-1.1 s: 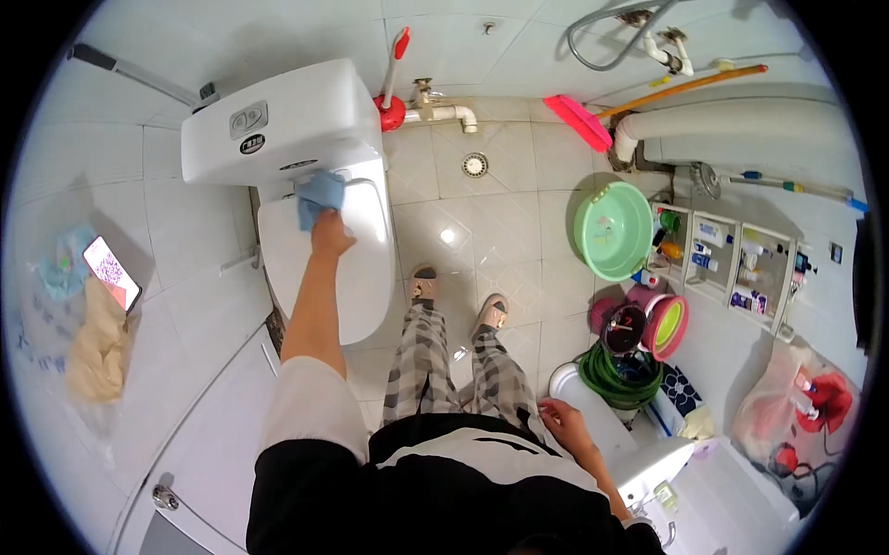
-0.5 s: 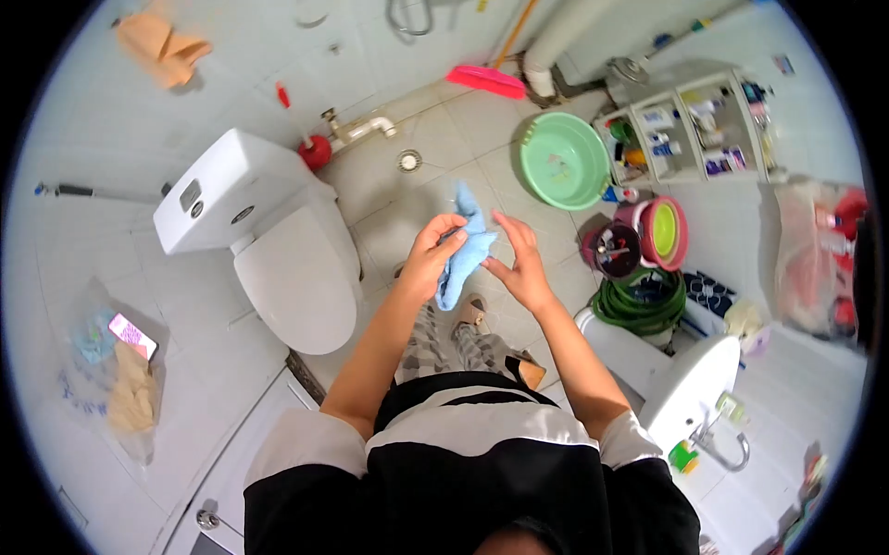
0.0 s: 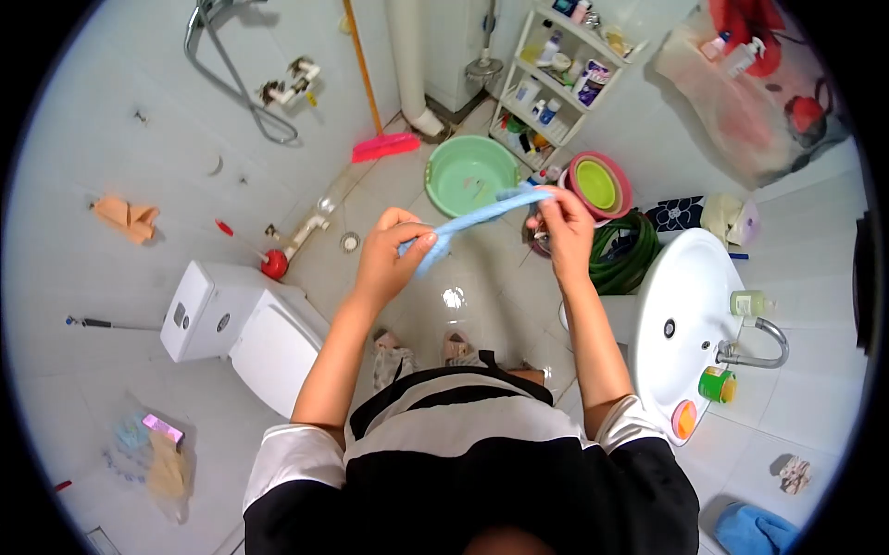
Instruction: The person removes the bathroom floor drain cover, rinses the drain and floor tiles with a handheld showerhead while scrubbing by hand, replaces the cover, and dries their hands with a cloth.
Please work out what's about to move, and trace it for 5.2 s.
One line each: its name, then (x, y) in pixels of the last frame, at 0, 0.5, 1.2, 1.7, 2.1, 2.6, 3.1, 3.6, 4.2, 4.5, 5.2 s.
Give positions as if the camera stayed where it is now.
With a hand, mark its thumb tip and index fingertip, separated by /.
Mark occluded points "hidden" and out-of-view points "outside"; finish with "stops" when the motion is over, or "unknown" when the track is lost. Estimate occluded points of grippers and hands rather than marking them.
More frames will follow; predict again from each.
small light blue cloth: (475, 219) (562, 269) (588, 203) (566, 192) (543, 187) (498, 194) (516, 181) (516, 215) (580, 295) (525, 270) (560, 236)
left hand: (434, 247)/(433, 240) (652, 239)/(683, 225) (582, 53)/(600, 40) (618, 154)/(647, 137) (574, 198)/(583, 172) (509, 184)/(537, 150) (521, 163)/(513, 115) (471, 128)/(479, 126) (491, 181)/(554, 194) (497, 226)/(552, 230) (543, 186)/(555, 168)
right hand: (544, 204)/(545, 191) (577, 207)/(555, 171) (552, 196)/(525, 142) (593, 173)/(573, 138) (581, 190)/(573, 147) (600, 141)/(598, 88) (472, 147)/(484, 101) (430, 209)/(420, 169) (595, 27)/outside (547, 13)/outside (579, 201)/(563, 173)

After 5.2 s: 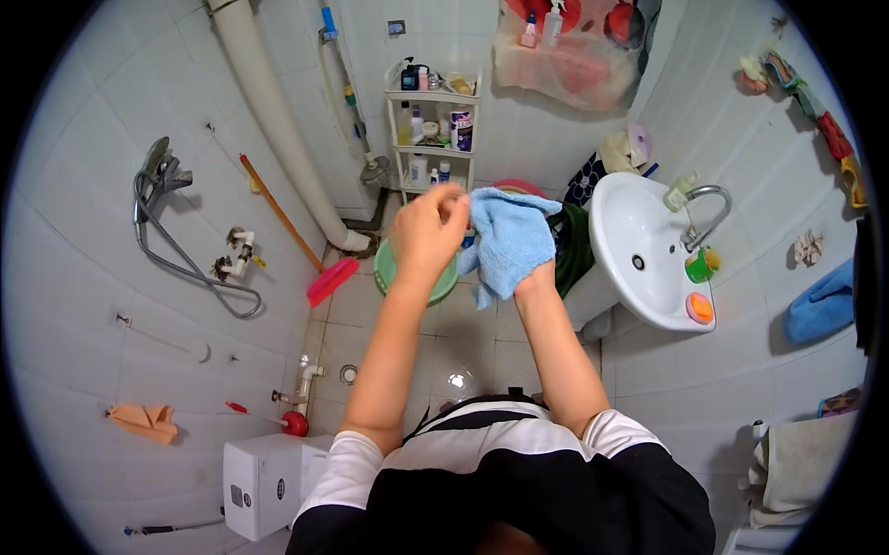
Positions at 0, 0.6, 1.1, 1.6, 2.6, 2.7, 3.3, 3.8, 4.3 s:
small light blue cloth: (508, 241) (485, 255) (452, 265) (459, 305) (701, 212) (697, 214) (705, 222) (707, 190) (690, 180)
left hand: (481, 215)/(480, 202) (482, 211)/(485, 176) (479, 258)/(484, 245) (604, 168)/(610, 156) (682, 184)/(687, 196) (685, 180)/(690, 192) (692, 181)/(686, 158) (701, 229)/(706, 191) (659, 160)/(690, 176)
right hand: (506, 212)/(486, 203) (493, 215)/(460, 198) (472, 253)/(461, 231) (481, 266)/(445, 255) (724, 221)/(716, 204) (714, 226)/(705, 214) (708, 207)/(706, 193) (709, 194)/(691, 173) (696, 177)/(682, 171)

